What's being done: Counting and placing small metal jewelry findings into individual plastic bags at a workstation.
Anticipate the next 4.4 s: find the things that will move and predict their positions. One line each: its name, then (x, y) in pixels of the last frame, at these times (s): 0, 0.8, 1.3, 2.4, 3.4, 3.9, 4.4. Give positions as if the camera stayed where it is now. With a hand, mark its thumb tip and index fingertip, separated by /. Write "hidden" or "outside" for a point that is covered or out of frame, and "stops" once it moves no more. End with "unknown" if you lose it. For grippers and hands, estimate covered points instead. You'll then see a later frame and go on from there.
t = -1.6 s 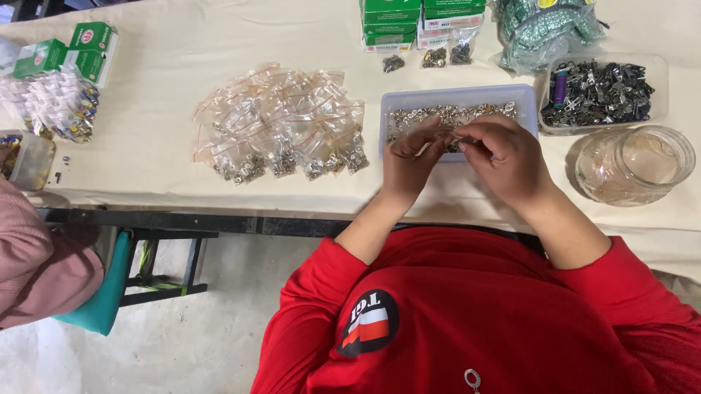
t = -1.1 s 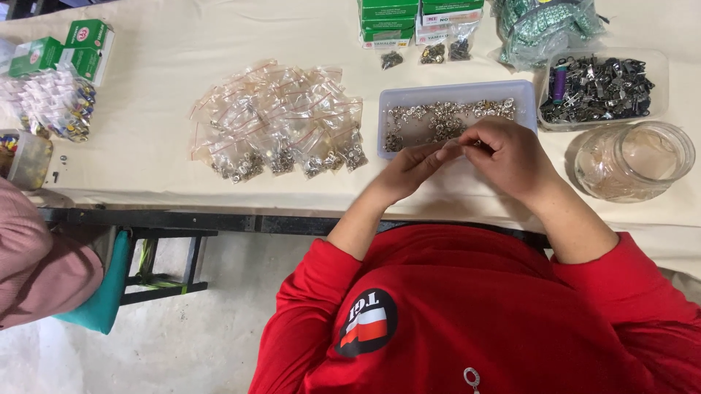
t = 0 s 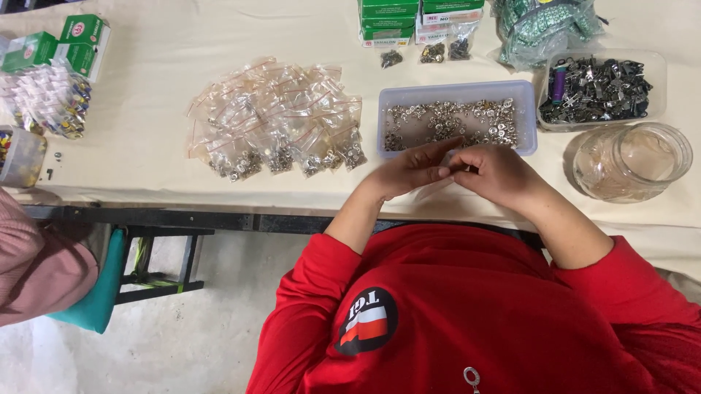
small clear zip bag: (440, 175) (431, 179) (401, 134) (397, 120) (432, 116) (434, 117) (439, 114)
left hand: (448, 168)/(463, 138) (441, 189)/(453, 168) (412, 139)/(411, 112) (406, 125)/(403, 102) (443, 126)/(438, 97) stops
right hand: (453, 175)/(445, 169) (454, 178)/(433, 168) (488, 113)/(488, 108) (456, 121)/(456, 116) (464, 143)/(457, 132) (472, 116)/(469, 103) (470, 102)/(467, 90)

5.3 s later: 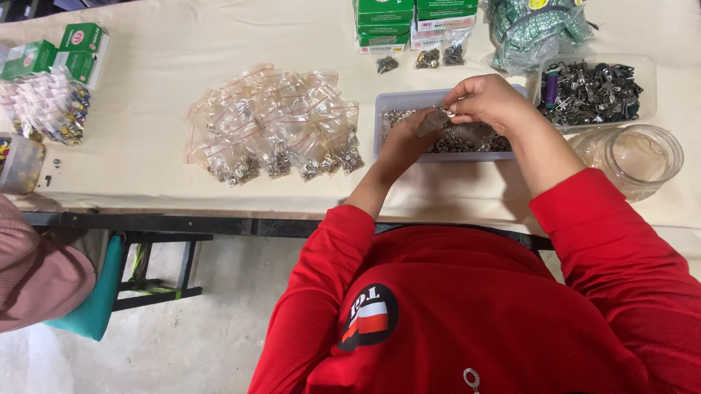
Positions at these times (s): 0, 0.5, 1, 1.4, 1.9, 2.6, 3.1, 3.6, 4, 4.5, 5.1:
left hand: (443, 131)/(438, 109) (443, 132)/(438, 110) (442, 134)/(441, 111) (443, 132)/(439, 109) (442, 131)/(440, 109) (443, 130)/(439, 110) (440, 133)/(436, 111) (442, 130)/(439, 109) (441, 131)/(439, 109) (438, 133)/(441, 113) (436, 133)/(436, 126)
right hand: (450, 108)/(448, 100) (458, 106)/(456, 96) (459, 104)/(456, 94) (452, 105)/(446, 96) (452, 115)/(439, 106) (445, 114)/(438, 103) (468, 124)/(457, 119) (450, 115)/(442, 104) (447, 113)/(444, 104) (444, 108)/(433, 106) (436, 107)/(420, 106)

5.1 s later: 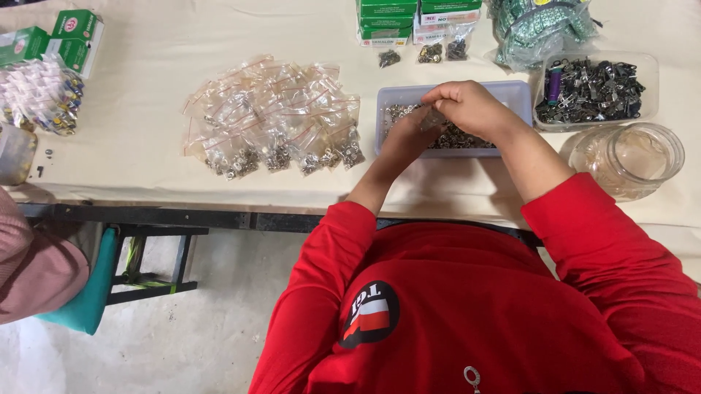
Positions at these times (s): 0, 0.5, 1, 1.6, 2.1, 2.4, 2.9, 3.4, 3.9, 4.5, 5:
small clear zip bag: (433, 118) (433, 121) (419, 115) (432, 115) (433, 118) (436, 119) (435, 118) (437, 117) (437, 117) (435, 118) (427, 116)
left hand: (438, 129)/(439, 121) (441, 128)/(438, 109) (430, 111)/(418, 90) (438, 126)/(435, 100) (441, 131)/(443, 109) (440, 130)/(444, 107) (439, 130)/(443, 101) (439, 127)/(445, 108) (423, 115)/(430, 131) (436, 129)/(443, 110) (436, 125)/(426, 95)
right hand: (440, 102)/(423, 101) (453, 68)/(417, 88) (447, 146)/(431, 126) (468, 120)/(462, 113) (444, 111)/(436, 105) (452, 103)/(451, 94) (442, 102)/(441, 95) (449, 101)/(449, 94) (450, 100)/(451, 93) (444, 110)/(439, 102) (457, 144)/(447, 124)

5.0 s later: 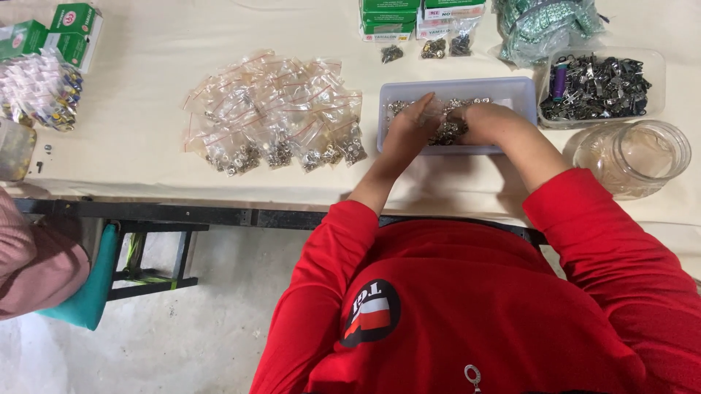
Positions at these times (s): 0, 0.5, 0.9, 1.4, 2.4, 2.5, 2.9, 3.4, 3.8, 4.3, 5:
left hand: (440, 122)/(430, 91) (440, 126)/(438, 95) (442, 127)/(439, 99) (440, 129)/(439, 99) (440, 121)/(446, 111) (437, 128)/(440, 103) (438, 127)/(443, 100) (440, 126)/(444, 97) (442, 127)/(440, 98) (437, 128)/(438, 100) (441, 130)/(444, 100)
right hand: (461, 142)/(451, 121) (469, 127)/(461, 124) (465, 104)/(462, 99) (456, 96)/(453, 91) (454, 99)/(442, 97) (450, 96)/(446, 92) (454, 100)/(439, 99) (451, 97)/(445, 93) (456, 94)/(448, 90) (456, 102)/(445, 94) (469, 106)/(448, 105)

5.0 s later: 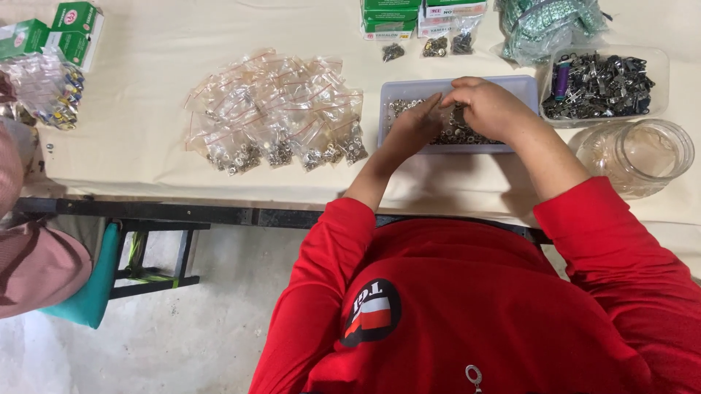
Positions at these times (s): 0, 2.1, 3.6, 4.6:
small clear zip bag: (441, 113) (220, 142) hidden hidden
small clear zip bag: hidden hidden (484, 151) (452, 128)
left hand: (441, 129)/(444, 99) (248, 149)/(208, 140) (467, 163)/(479, 147) (432, 120)/(437, 119)
right hand: (469, 105)/(448, 105) (654, 149)/(639, 143) (504, 162)/(516, 141) (475, 143)/(479, 138)

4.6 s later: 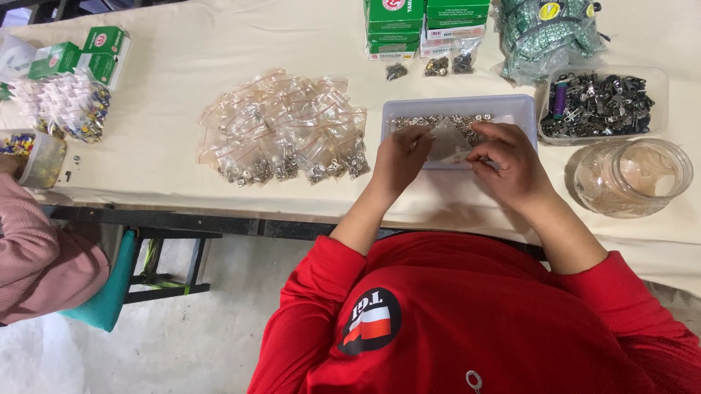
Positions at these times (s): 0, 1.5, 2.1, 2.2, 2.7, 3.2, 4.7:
small clear zip bag: (447, 144) (431, 213) (433, 207) (431, 208) (411, 162) (411, 137) (425, 135)
left hand: (428, 137)/(434, 135) (443, 199)/(452, 195) (444, 203)/(463, 191) (439, 206)/(456, 194) (416, 172)/(424, 147) (416, 136)/(413, 116) (439, 141)/(430, 114)
right hand: (469, 159)/(473, 154) (450, 207)/(444, 195) (450, 206)/(433, 193) (449, 211)/(432, 202) (464, 125)/(454, 120) (466, 144)/(453, 146) (462, 150)/(453, 140)

